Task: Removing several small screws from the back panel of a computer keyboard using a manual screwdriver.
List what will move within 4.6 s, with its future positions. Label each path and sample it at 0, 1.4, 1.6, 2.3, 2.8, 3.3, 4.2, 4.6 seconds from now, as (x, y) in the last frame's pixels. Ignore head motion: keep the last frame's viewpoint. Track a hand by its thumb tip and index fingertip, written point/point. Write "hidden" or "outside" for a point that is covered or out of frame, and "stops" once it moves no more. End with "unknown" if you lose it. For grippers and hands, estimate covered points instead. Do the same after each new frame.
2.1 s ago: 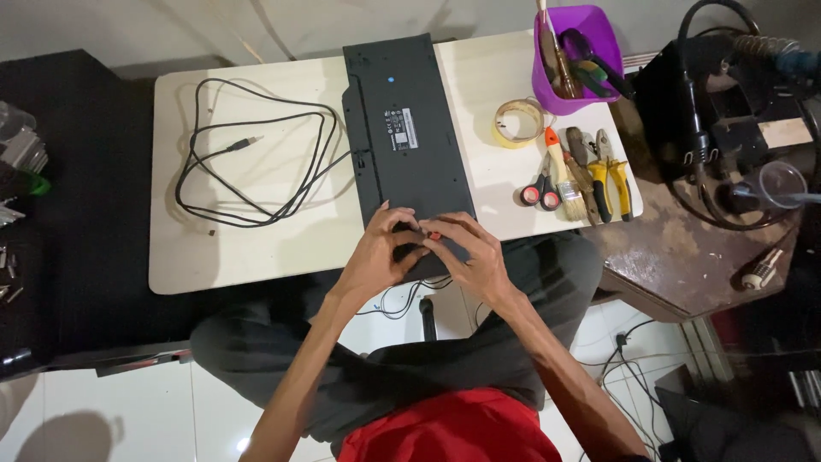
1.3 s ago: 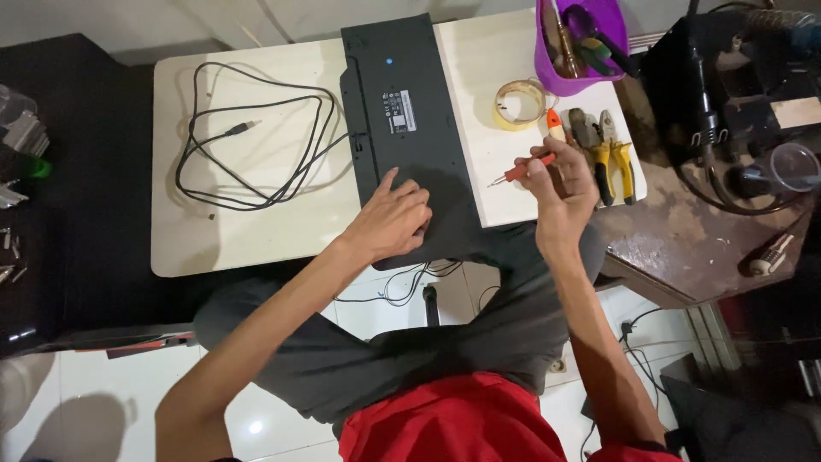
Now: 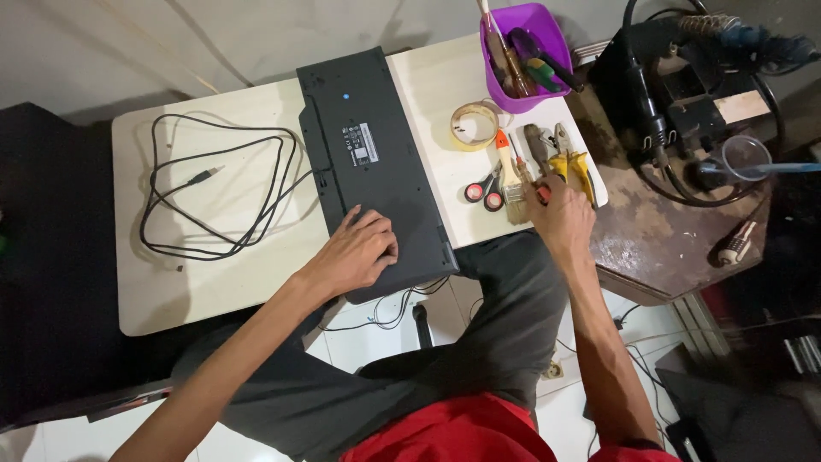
small red screwdriver: (543, 194) (464, 219) (473, 217) (427, 231) (421, 215) (375, 199) (367, 225) (383, 231)
large screwdriver with brown and cream handle: (738, 241) (738, 241) (738, 241) (738, 241) (738, 241) (753, 230) (437, 236) (421, 235)
left hand: (393, 262)/(385, 260) (387, 270)/(385, 253) (392, 264)/(385, 249) (413, 262)/(408, 225) (408, 224)/(414, 213) (373, 214)/(382, 206) (376, 227)/(387, 223) (416, 228)/(391, 246)
right hand: (526, 194)/(541, 189) (451, 217)/(448, 221) (458, 217)/(447, 212) (437, 219)/(425, 218) (653, 213)/(631, 216) (732, 237)/(744, 237) (445, 253)/(439, 229) (423, 252)/(421, 230)

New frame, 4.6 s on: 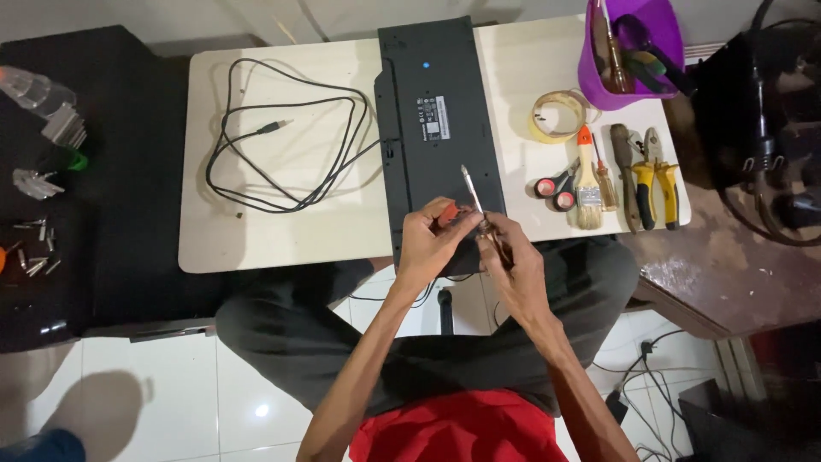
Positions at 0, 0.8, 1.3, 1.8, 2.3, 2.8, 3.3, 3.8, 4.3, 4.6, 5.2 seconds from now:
small red screwdriver: (448, 214) (473, 211) (437, 185) (440, 199) (471, 206) (470, 199) (460, 210) (459, 210) (486, 220) stops
large screwdriver with brown and cream handle: (486, 225) (501, 258) (636, 264) hidden hidden hidden (698, 233) stops
left hand: (482, 217)/(454, 231) (495, 221)/(476, 223) (458, 189)/(455, 193) (462, 201)/(442, 221) (493, 213)/(471, 231) (489, 212)/(477, 221) (484, 219)/(467, 232) (473, 216)/(465, 227) (483, 230)/(482, 225) (478, 230)/(478, 222) (469, 210)/(473, 199)
right hand: (483, 243)/(484, 219) (496, 228)/(491, 232) (648, 235)/(629, 236) (699, 198)/(707, 202) (685, 220)/(708, 198) (692, 212)/(703, 166) (688, 237)/(705, 219) (705, 213)/(740, 197) (476, 226)/(471, 208) (500, 222)/(502, 208) (501, 220)/(497, 216)

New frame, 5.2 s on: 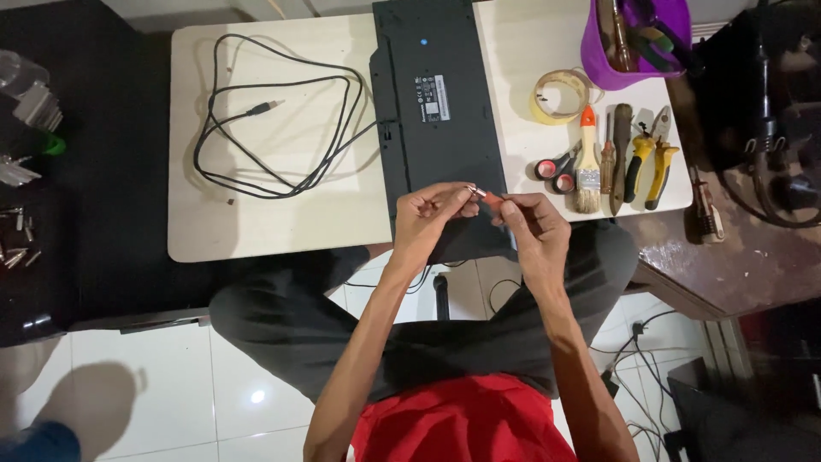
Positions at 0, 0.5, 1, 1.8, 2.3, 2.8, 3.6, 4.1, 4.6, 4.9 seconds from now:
small red screwdriver: (494, 201) (487, 204) (484, 205) (478, 215) (490, 205) (483, 188) (463, 198) (460, 202) (458, 210) (456, 212)
left hand: (472, 193)/(477, 181) (477, 195)/(475, 184) (474, 196)/(472, 183) (468, 213)/(465, 192) (463, 222)/(464, 198) (453, 210)/(461, 196) (459, 225)/(462, 209) (455, 226)/(459, 211) (459, 230)/(461, 215) (457, 232)/(462, 217)
right hand: (505, 203)/(501, 199) (494, 211)/(490, 200) (493, 211)/(484, 202) (489, 217)/(479, 212) (494, 205)/(494, 195) (466, 189)/(476, 187) (446, 208)/(452, 191) (446, 218)/(448, 193) (451, 222)/(440, 200) (447, 226)/(440, 203)

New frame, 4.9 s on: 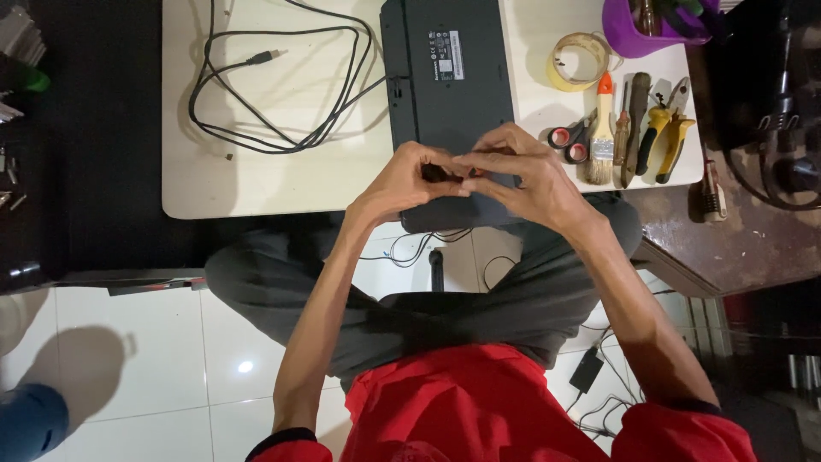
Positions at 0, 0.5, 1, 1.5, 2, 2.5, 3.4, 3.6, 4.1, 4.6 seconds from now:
small red screwdriver: (472, 172) (466, 176) (464, 177) (479, 170) (516, 143) (597, 140) (584, 147) (574, 161) (575, 200) (479, 174)
left hand: (472, 195)/(477, 179) (475, 199)/(474, 180) (479, 203)/(478, 185) (474, 182)/(477, 150) (479, 167)/(484, 153) (548, 95)/(533, 99) (423, 118)/(435, 108) (388, 189)/(393, 178) (406, 234)/(403, 234) (398, 226)/(395, 215)
right hand: (464, 186)/(458, 161) (465, 186)/(461, 171) (470, 184)/(461, 168) (474, 179)/(468, 153) (529, 137)/(539, 114) (617, 143)/(620, 142) (608, 148)/(608, 144) (600, 156)/(603, 148) (602, 196)/(600, 190) (490, 167)/(498, 148)

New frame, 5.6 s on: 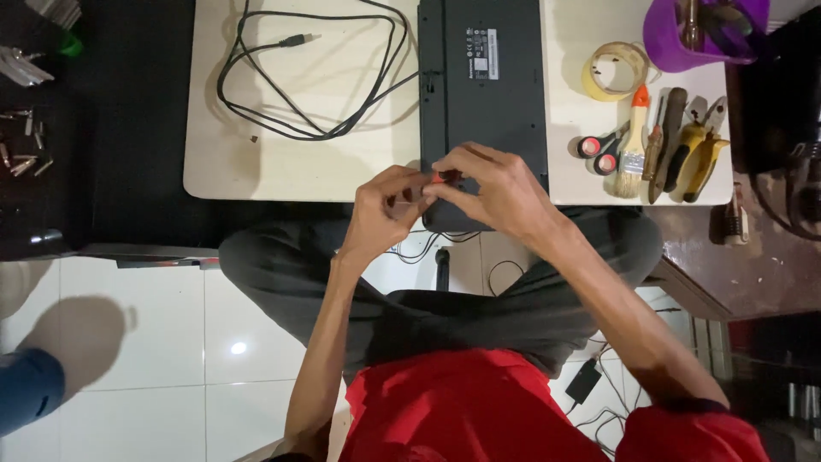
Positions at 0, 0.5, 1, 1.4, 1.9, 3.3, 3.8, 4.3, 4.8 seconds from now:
right hand: (433, 186)/(433, 171) (425, 192)/(423, 171) (430, 189)/(425, 175) (428, 200)/(402, 187) (445, 182)/(431, 162) (426, 185)/(416, 165) (422, 190)/(409, 166) (430, 185)/(414, 157) (428, 186)/(410, 166)

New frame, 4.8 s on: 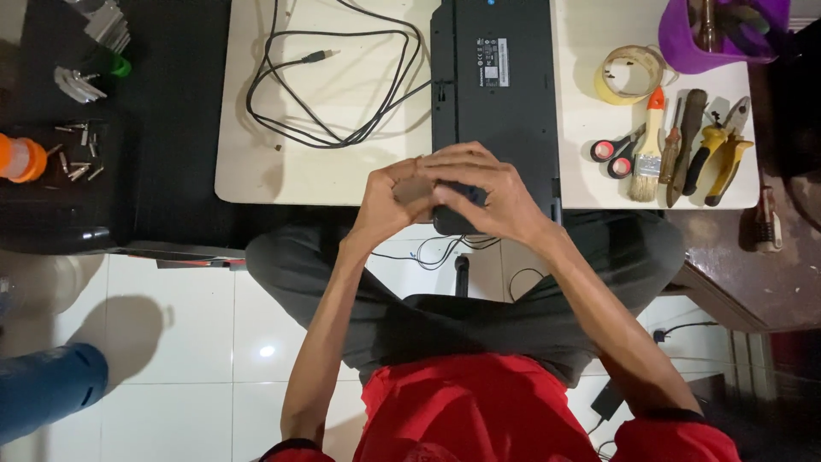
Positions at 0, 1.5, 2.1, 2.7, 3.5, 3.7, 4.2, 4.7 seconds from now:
left hand: (446, 200)/(444, 188) (448, 203)/(442, 194) (421, 196)/(428, 182) (423, 206)/(430, 190) (419, 203)/(437, 189) (424, 201)/(438, 188) (427, 202)/(439, 192) (446, 198)/(455, 178)
right hand: (434, 189)/(416, 171) (439, 187)/(422, 165) (438, 191)/(425, 164) (444, 184)/(438, 153) (442, 183)/(434, 153) (442, 183)/(434, 155) (441, 186)/(431, 157) (438, 191)/(429, 170)

